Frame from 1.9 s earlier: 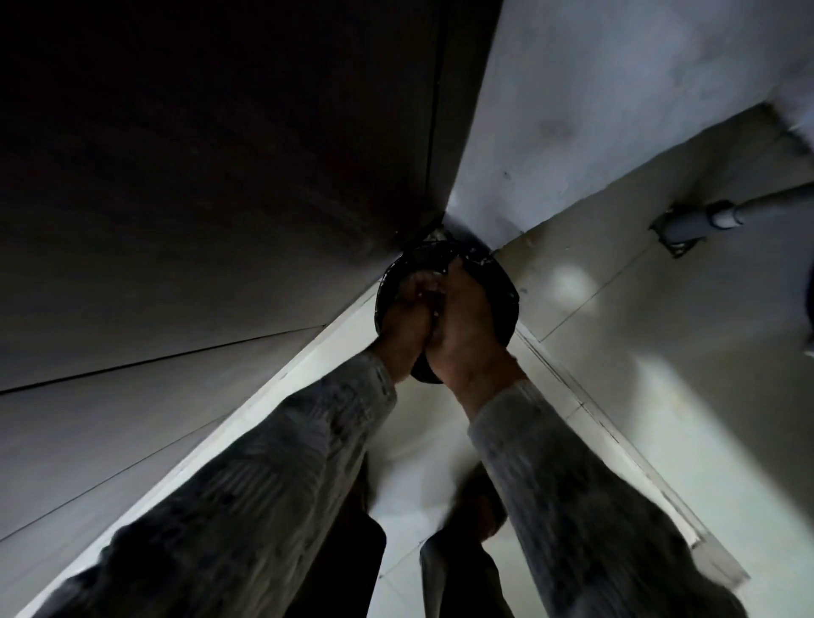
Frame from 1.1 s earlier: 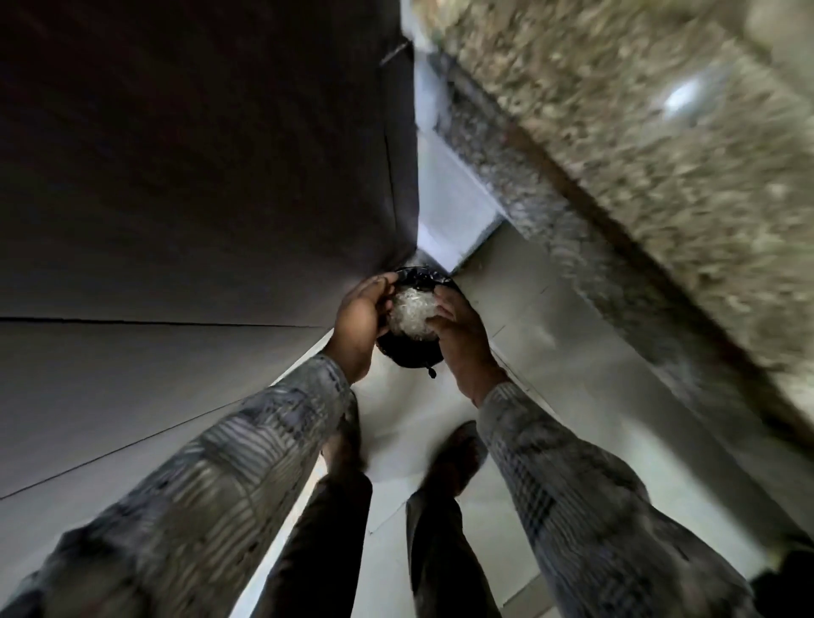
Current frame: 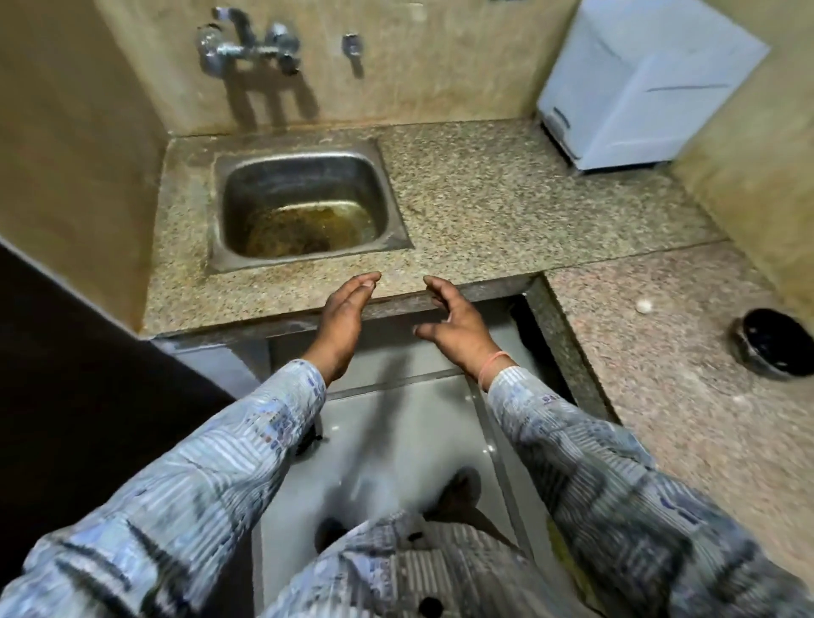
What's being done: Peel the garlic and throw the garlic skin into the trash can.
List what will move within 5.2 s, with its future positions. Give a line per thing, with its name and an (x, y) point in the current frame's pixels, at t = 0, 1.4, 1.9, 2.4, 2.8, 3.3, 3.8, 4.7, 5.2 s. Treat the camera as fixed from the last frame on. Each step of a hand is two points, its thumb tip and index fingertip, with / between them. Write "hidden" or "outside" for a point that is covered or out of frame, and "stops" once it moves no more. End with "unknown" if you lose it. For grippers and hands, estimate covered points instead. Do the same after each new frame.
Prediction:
small garlic bulb: (645, 306) (645, 306) (649, 311) (674, 344) (678, 339) (678, 338) (679, 343) (676, 344) (667, 320)
left hand: (374, 286)/(386, 278) (661, 275)/(663, 282) (652, 314)/(663, 316) (675, 346)/(683, 343) (673, 343)/(686, 342) (675, 341)/(685, 339) (675, 338)/(677, 343) (676, 345)/(691, 343) (665, 320)/(676, 321)
right hand: (414, 334)/(420, 282) (707, 358)/(702, 365) (760, 338)/(758, 337) (669, 352)/(677, 352) (673, 346)/(680, 344) (675, 345)/(681, 341) (679, 347)/(677, 344) (681, 352)/(683, 347) (681, 344)/(677, 345)

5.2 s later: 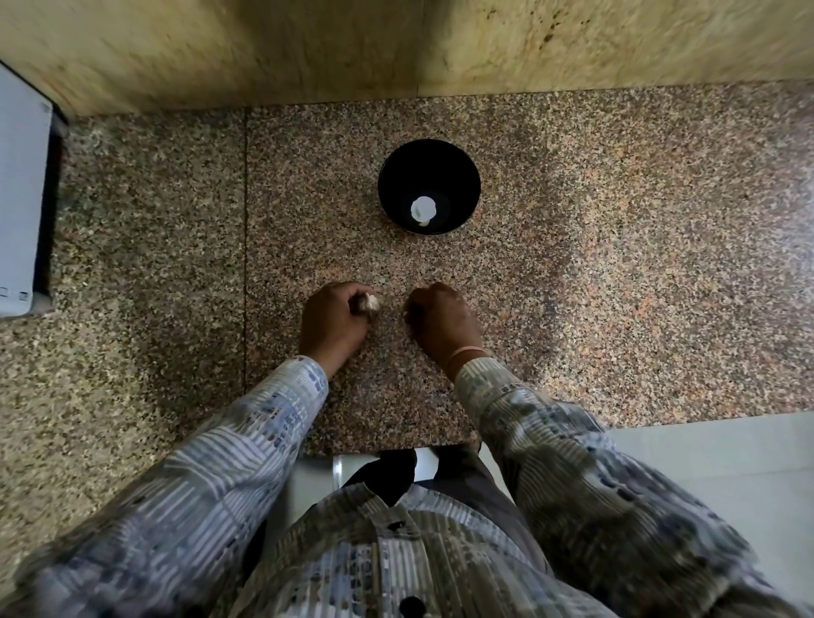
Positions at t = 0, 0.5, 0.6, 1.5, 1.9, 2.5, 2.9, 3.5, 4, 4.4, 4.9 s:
small garlic clove: hidden (426, 319) (438, 319) (443, 326) (441, 324) (438, 324) (452, 324) (468, 319) (471, 330) (478, 324) (471, 331)
left hand: (369, 311)/(374, 295) (428, 325)/(428, 315) (438, 325)/(436, 318) (431, 334)/(430, 339) (428, 333)/(431, 336) (427, 328)/(432, 324) (438, 323)/(441, 322) (458, 322)/(462, 323) (465, 330)/(461, 329) (468, 337)/(468, 325) (466, 340)/(461, 330)
right hand: (409, 311)/(407, 311) (440, 319)/(436, 311) (444, 322)/(440, 314) (447, 325)/(447, 324) (446, 322)/(449, 323) (445, 325)/(443, 323) (457, 320)/(451, 319) (471, 327)/(466, 321) (472, 332)/(468, 330) (477, 329)/(464, 329) (468, 332)/(458, 333)

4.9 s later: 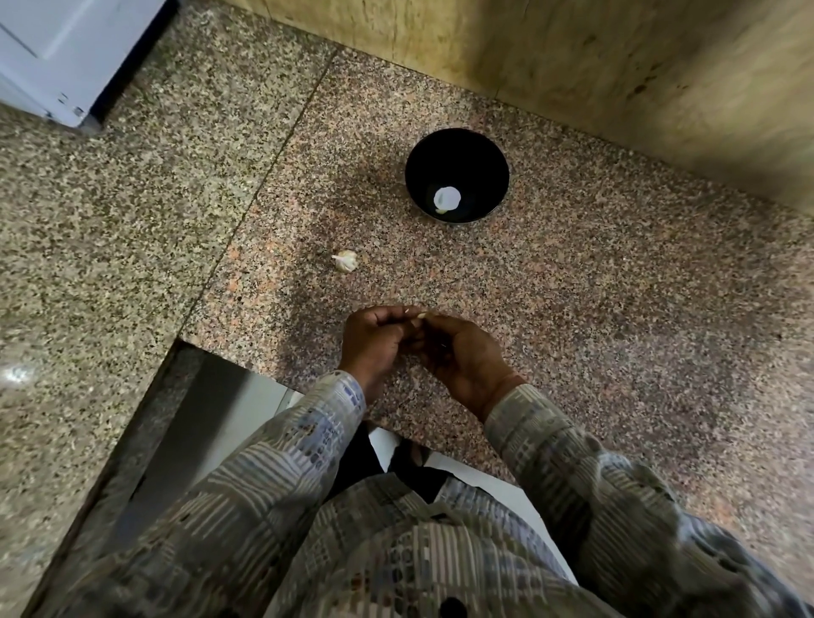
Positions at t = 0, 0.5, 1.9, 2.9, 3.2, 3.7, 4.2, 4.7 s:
white scrap of garlic skin: hidden (398, 331) (307, 373) outside outside outside hidden hidden
left hand: (418, 328)/(420, 318) (393, 336)/(398, 331) (301, 388)/(304, 374) outside outside outside outside outside
right hand: (424, 321)/(415, 318) (437, 296)/(433, 303) (350, 342)/(336, 350) outside outside outside outside outside

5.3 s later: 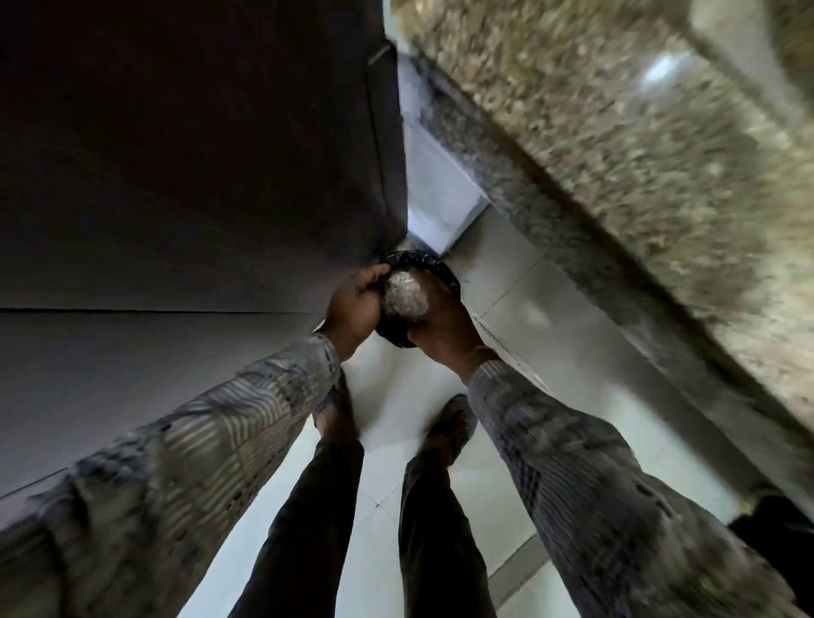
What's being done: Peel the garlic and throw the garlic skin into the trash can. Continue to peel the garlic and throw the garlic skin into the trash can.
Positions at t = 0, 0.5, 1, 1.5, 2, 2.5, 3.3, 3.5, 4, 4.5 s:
left hand: (377, 298)/(389, 279) (441, 378)/(506, 292) unknown
right hand: (402, 324)/(409, 277) (517, 451)/(595, 297) unknown

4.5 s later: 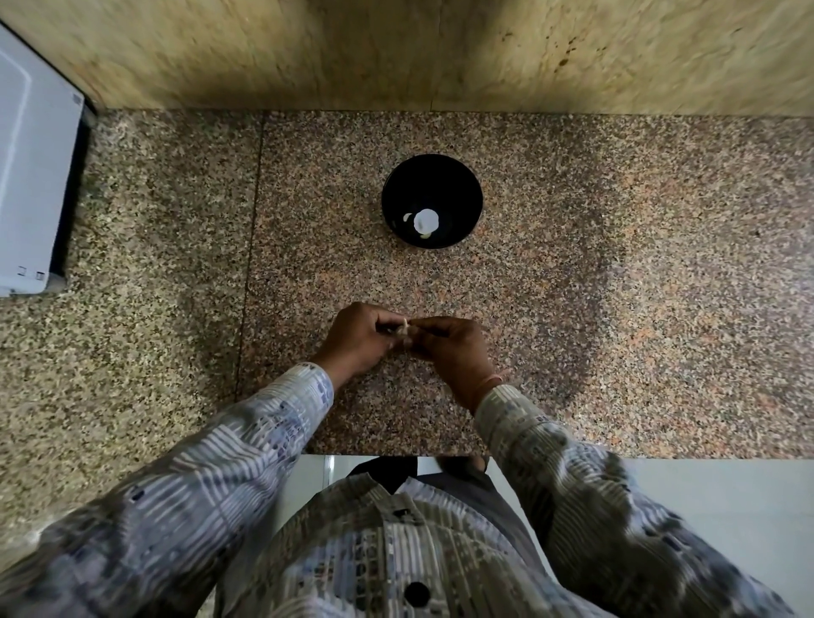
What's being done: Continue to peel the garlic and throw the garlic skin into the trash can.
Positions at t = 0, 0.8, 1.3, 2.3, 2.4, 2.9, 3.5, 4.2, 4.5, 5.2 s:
small garlic bulb: (406, 330) (401, 331) (396, 338) (400, 348) (399, 348) (361, 335) (347, 341) stops
garlic clove: hidden hidden hidden hidden hidden (396, 329) (427, 345) (418, 337) stops
left hand: (410, 343)/(407, 320) (408, 342)/(401, 328) (410, 348)/(402, 339) (407, 359)/(404, 337) (405, 360)/(404, 335) (365, 345)/(369, 327) (350, 346)/(343, 312) (408, 346)/(417, 319) (405, 347)/(413, 344) (404, 356)/(407, 355)
right hand: (412, 337)/(410, 331) (412, 332)/(408, 338) (406, 348)/(404, 340) (406, 352)/(403, 345) (402, 355)/(402, 345) (386, 343)/(384, 336) (433, 343)/(434, 345) (428, 346)/(424, 350) (429, 341)/(425, 347) (426, 340)/(430, 339)

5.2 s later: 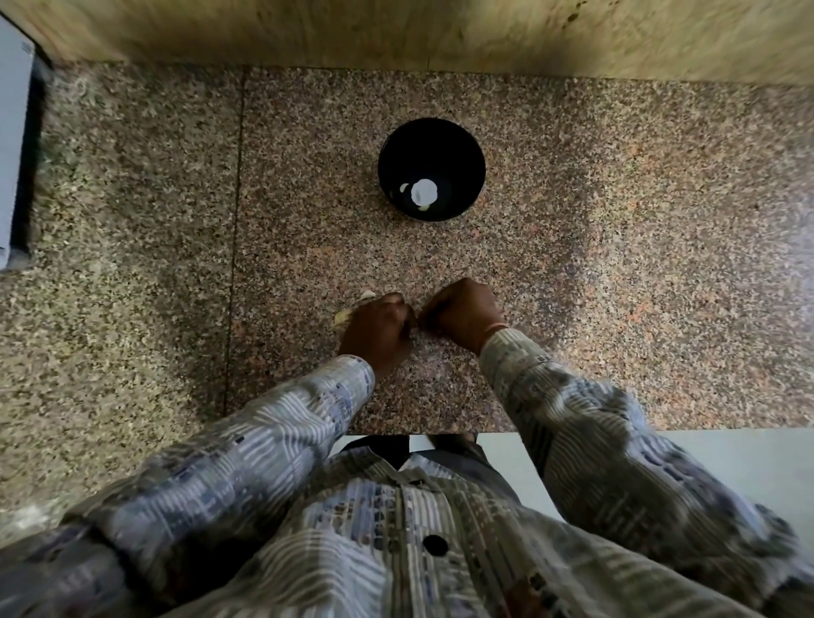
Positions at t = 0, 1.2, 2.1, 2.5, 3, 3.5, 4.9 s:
garlic clove: (416, 320) (420, 318) (496, 253) (510, 252) (525, 295) (460, 312) (396, 329)
left hand: (403, 334)/(407, 333) (407, 321)/(415, 316) (480, 250)/(492, 245) (493, 255)/(497, 237) (507, 298)/(524, 273) (446, 320)/(450, 297) (386, 336)/(388, 323)
right hand: (426, 318)/(430, 316) (430, 323)/(429, 321) (497, 259)/(492, 256) (527, 259)/(522, 245) (527, 293)/(527, 290) (471, 306)/(470, 312) (434, 316)/(427, 327)

